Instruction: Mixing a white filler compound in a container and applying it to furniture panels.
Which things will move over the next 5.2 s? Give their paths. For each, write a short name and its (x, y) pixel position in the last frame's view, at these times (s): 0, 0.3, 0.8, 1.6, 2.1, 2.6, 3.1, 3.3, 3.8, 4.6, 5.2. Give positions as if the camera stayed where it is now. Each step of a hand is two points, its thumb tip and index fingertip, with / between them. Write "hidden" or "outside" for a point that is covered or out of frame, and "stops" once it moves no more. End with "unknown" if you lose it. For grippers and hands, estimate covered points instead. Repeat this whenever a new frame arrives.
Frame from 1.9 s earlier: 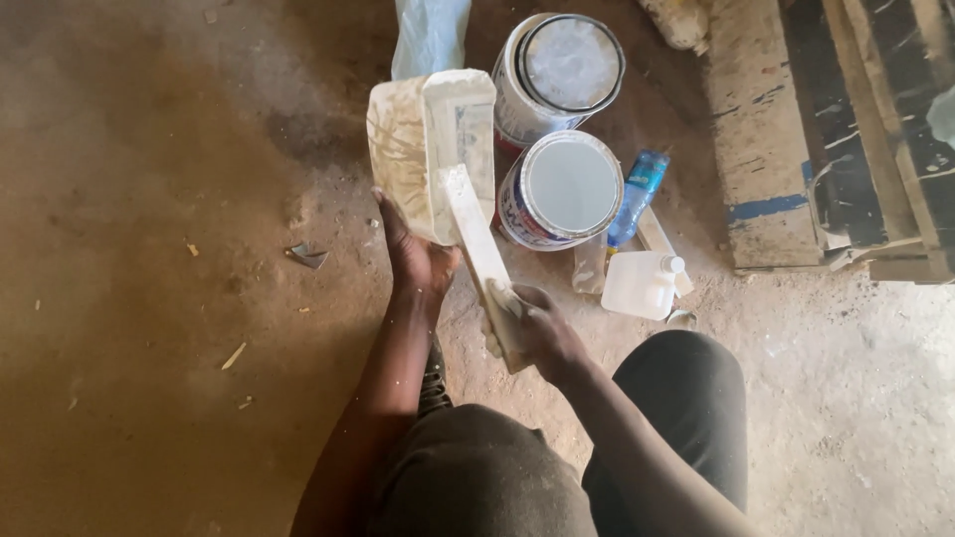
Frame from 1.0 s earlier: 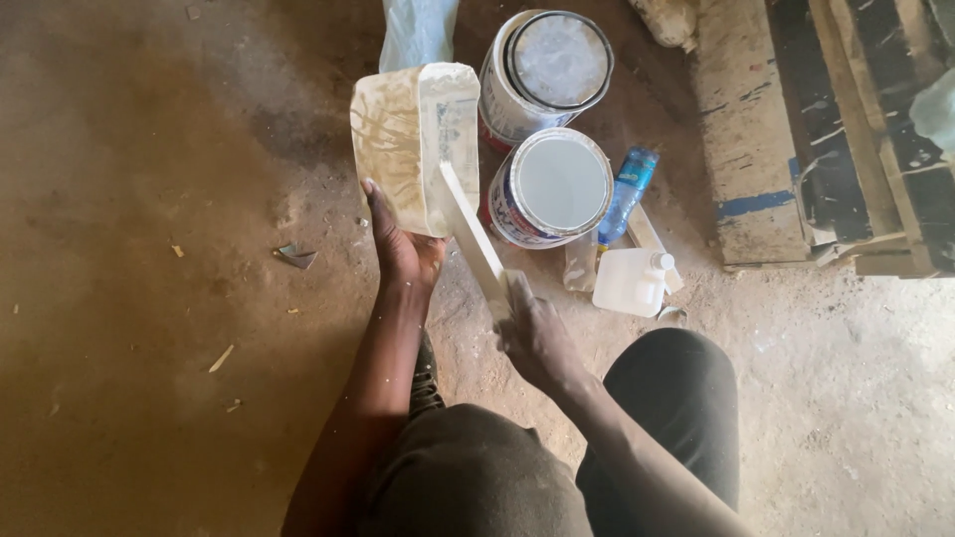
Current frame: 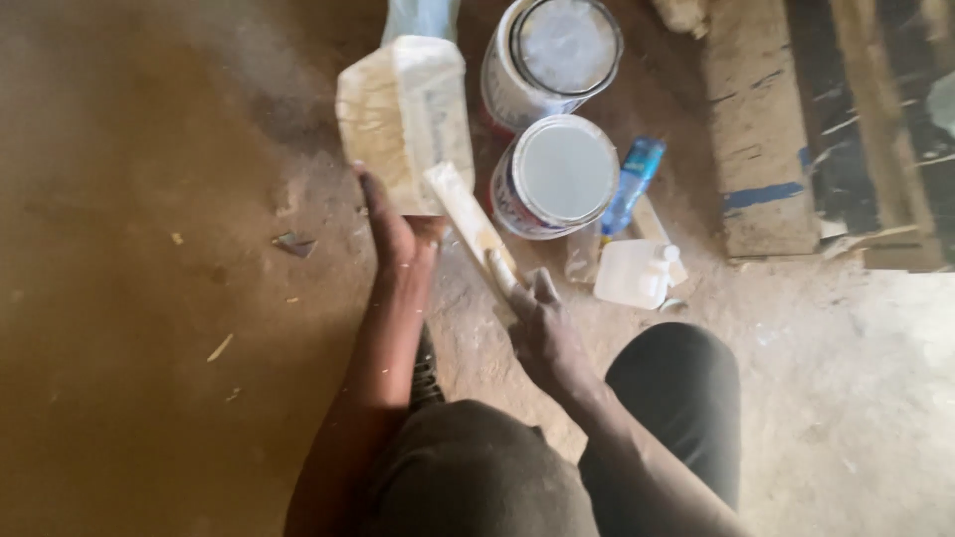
cut-open cream plastic container: (406, 124) (393, 117) (414, 113) (411, 97) (371, 64) (370, 67) (354, 63) (348, 60) (427, 78) (357, 50) (367, 39)
flat wooden stick: (473, 237) (493, 263) (499, 253) (512, 286) (530, 195) (479, 205) (494, 253) (540, 237) (508, 207) (519, 197) (481, 192)
left hand: (358, 150)/(393, 139) (330, 141)/(373, 128) (354, 169)/(393, 149) (350, 136)/(389, 116) (313, 119)/(362, 92) (320, 117)/(363, 101) (300, 121)/(349, 96) (289, 118)/(339, 86) (357, 127)/(412, 102) (292, 106)/(343, 76) (316, 107)/(363, 77)
right hand: (507, 314)/(492, 267) (525, 338)/(512, 293) (532, 284)/(503, 281) (528, 292)/(507, 303) (547, 261)/(535, 234) (510, 297)/(487, 236) (526, 326)/(509, 272) (541, 319)/(573, 254) (529, 235)/(500, 265) (533, 268)/(535, 232) (523, 291)/(518, 213)

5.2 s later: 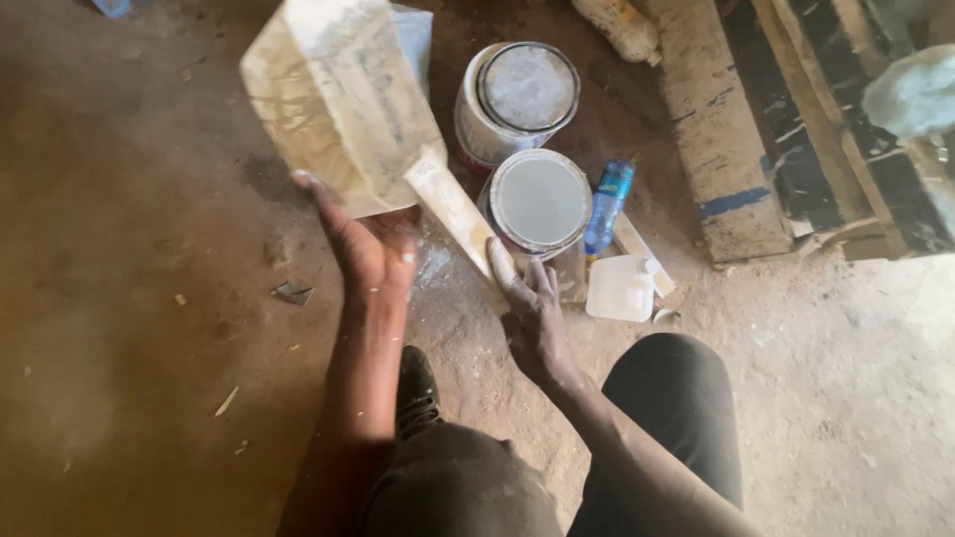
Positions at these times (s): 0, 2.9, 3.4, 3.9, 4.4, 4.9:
cut-open cream plastic container: (342, 104) hidden hidden (154, 355) (96, 384) (61, 336)
flat wooden stick: (461, 227) (655, 229) stops
right hand: (511, 315)/(496, 243) (551, 153)/(569, 86) (489, 216)/(493, 163) (502, 217)/(508, 154) (498, 235)/(512, 156) (505, 188)/(568, 133)

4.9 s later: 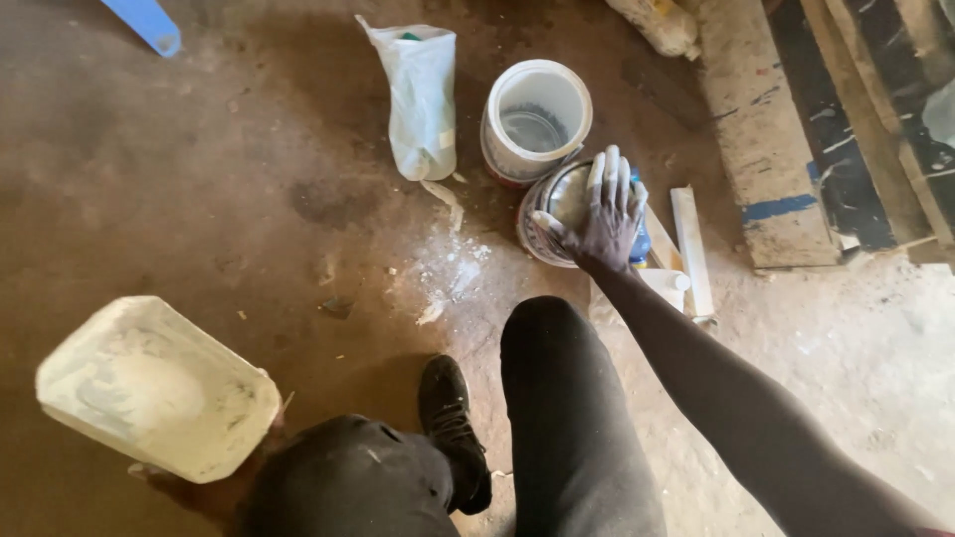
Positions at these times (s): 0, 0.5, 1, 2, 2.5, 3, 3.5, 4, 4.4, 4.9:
cut-open cream plastic container: (158, 388) (202, 215) (273, 84) hidden hidden hidden hidden hidden hidden hidden
left hand: (140, 523)/(173, 418) (223, 279)/(182, 226) (340, 130)/(308, 102) unknown

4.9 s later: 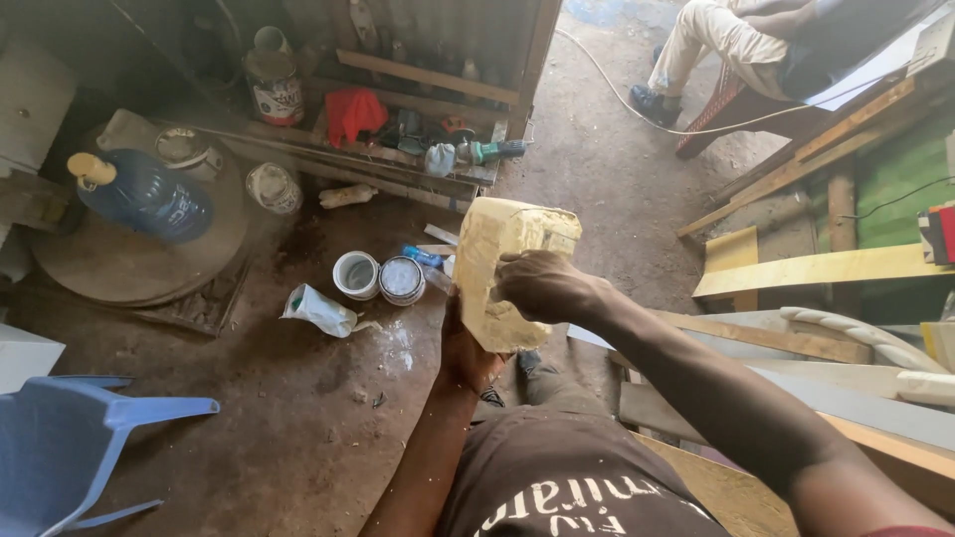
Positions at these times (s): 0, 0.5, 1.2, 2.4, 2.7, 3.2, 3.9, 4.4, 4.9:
cut-open cream plastic container: (510, 270) (523, 280) (537, 250) (616, 211) (622, 204) (625, 163) (665, 106) (738, 76) (780, 47)
left hand: (449, 270)/(495, 277) (461, 277)/(507, 280) (489, 251)/(515, 251) (566, 212)/(592, 216) (573, 201)/(600, 205) (575, 147)/(608, 157) (620, 99)/(650, 109) (708, 59)/(722, 77) (755, 22)/(765, 48)
right hand: (519, 297)/(522, 305) (529, 310)/(526, 317) (526, 298)/(530, 293) (638, 285)/(630, 268) (649, 278)/(640, 261) (632, 193)/(629, 198) (633, 171)/(630, 172) (710, 124)/(700, 133) (750, 91)/(745, 101)

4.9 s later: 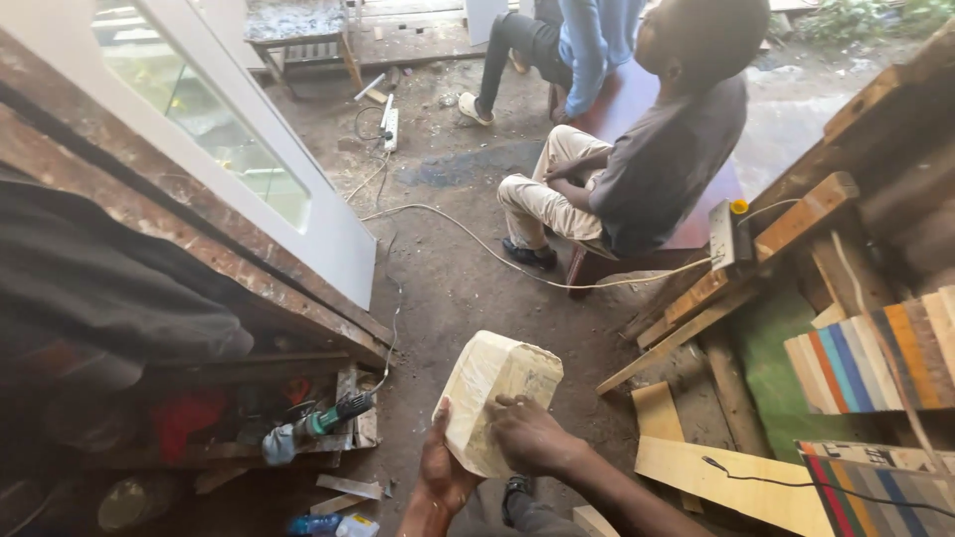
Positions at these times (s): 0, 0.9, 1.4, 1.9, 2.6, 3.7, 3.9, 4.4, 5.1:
cut-open cream plastic container: (498, 400) (450, 258) (431, 199) (416, 156) (400, 61) outside outside outside (480, 44)
left hand: (445, 400)/(491, 388) (405, 249)/(455, 247) unknown
right hand: (497, 434)/(500, 441) (457, 302)/(452, 301) unknown

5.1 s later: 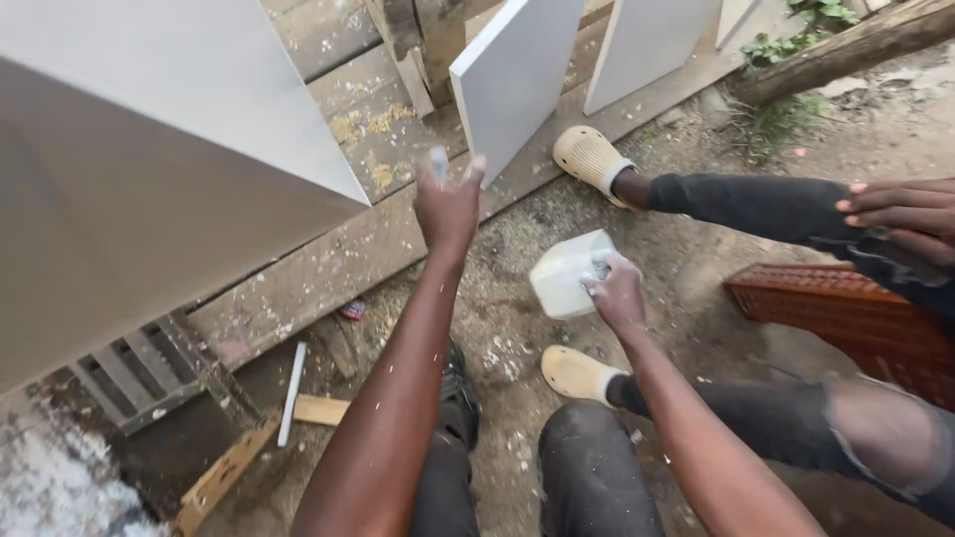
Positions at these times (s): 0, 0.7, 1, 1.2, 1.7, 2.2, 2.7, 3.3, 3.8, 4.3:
cut-open cream plastic container: (573, 274) (567, 371) (485, 458) outside outside outside hidden hidden hidden hidden
white furniture panel: (518, 78) (463, 406) outside outside outside outside outside outside outside outside
left hand: (485, 166)/(434, 156) outside/(384, 524) outside outside outside outside unknown
right hand: (576, 278)/(585, 259) (572, 367)/(585, 370) (501, 496)/(515, 482) outside outside outside unknown

